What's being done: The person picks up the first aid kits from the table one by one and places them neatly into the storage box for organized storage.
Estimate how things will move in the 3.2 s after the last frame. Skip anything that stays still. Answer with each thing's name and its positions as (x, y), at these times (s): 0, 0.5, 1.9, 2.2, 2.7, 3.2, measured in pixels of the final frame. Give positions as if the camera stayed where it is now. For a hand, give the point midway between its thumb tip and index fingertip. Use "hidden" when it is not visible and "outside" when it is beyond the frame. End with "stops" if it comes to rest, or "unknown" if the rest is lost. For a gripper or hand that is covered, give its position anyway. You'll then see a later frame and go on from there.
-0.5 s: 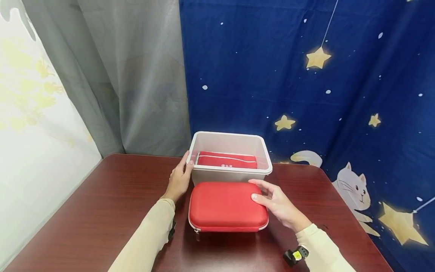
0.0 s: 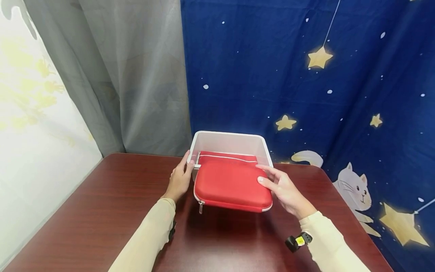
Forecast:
red hard-shell zippered first aid case: (233, 185) (236, 167) (237, 149) (236, 149) (234, 155) hidden
right hand: (253, 173) (257, 157) (257, 144) stops

